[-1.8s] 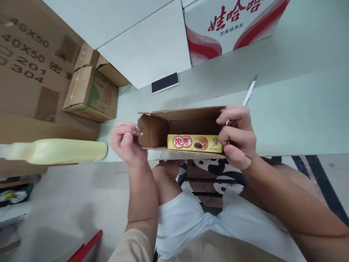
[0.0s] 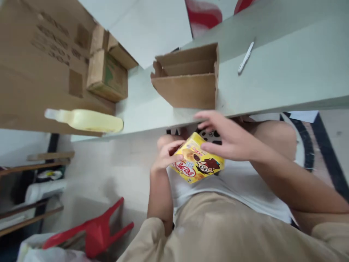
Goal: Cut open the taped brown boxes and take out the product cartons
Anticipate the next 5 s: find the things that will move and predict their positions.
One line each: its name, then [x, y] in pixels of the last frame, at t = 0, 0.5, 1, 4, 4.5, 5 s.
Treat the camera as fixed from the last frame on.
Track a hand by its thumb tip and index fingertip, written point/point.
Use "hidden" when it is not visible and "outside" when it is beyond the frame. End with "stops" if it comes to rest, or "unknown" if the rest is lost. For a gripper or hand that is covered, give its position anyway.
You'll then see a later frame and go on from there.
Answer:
plain brown cardboard box: [188, 79] [188, 79] [188, 79] outside outside outside
yellow snack carton: [196, 159] [198, 148] [155, 30] outside hidden hidden
left hand: [185, 160]/[187, 147] [170, 152]/[181, 138] [149, 52]/[154, 61] [176, 92]/[171, 100] [176, 84]/[172, 93] [170, 89]/[166, 98]
right hand: [199, 146]/[192, 122] [216, 150]/[221, 143] [184, 52]/[182, 67] outside unknown

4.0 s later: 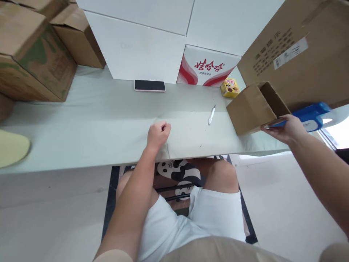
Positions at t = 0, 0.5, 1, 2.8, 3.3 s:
plain brown cardboard box: [255, 109] [244, 90] [235, 74] stops
taped brown box with green print: [33, 57] [33, 57] [33, 57] hidden [180, 110]
left hand: [169, 125]/[163, 133] [171, 118]/[164, 125] [164, 121]/[158, 129] [118, 112]/[122, 111] [138, 101]/[140, 90]

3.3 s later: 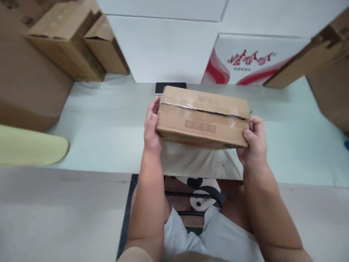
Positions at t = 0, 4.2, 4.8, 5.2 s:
taped brown box with green print: [203, 119] [220, 132] [225, 145] [226, 146]
white utility knife: hidden [291, 135] [288, 145] [285, 143]
left hand: [152, 116]/[157, 99] [174, 126]/[167, 125] [173, 152]/[190, 146] [188, 160]/[197, 154]
right hand: [243, 132]/[245, 123] [297, 144]/[285, 136] [325, 155]/[293, 153] [321, 152]/[296, 151]

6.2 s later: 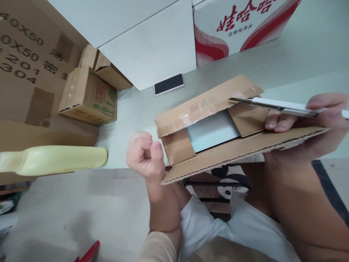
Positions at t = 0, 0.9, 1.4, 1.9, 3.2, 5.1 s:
taped brown box with green print: [218, 131] [217, 131] [214, 117] [209, 127] [168, 147] [180, 140]
pale blue product carton: [213, 130] [213, 130] [213, 130] [213, 130] [181, 124] [212, 103]
white utility knife: [286, 107] [282, 110] [274, 101] hidden hidden hidden
left hand: [165, 140]/[160, 153] [177, 152]/[191, 144] [154, 151]/[164, 144] [166, 171]/[165, 148] [157, 155]/[143, 160] [151, 144]/[149, 162]
right hand: [338, 108]/[306, 117] [339, 112]/[302, 119] [255, 109]/[263, 98] [255, 113]/[252, 110] [176, 149]/[166, 123] [208, 101]/[219, 78]

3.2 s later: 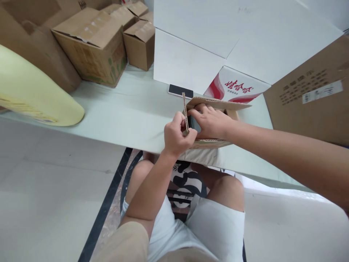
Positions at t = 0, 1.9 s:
pale blue product carton: [195, 122] [222, 118]
left hand: [190, 130]/[181, 129] [188, 121]/[177, 134]
right hand: [192, 136]/[188, 116] [238, 112]/[238, 106]

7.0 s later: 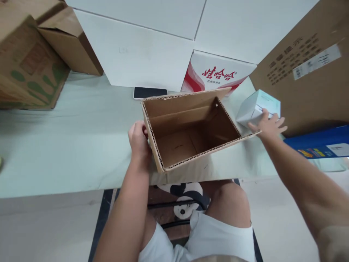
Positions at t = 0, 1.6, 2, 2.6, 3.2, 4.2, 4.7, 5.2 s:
taped brown box with green print: hidden [196, 129] hidden hidden [277, 103] [251, 90] stops
pale blue product carton: [258, 109] [265, 96] [265, 96] [265, 96] [265, 96] hidden hidden hidden
right hand: [246, 123]/[263, 111] [229, 125]/[224, 120] unknown

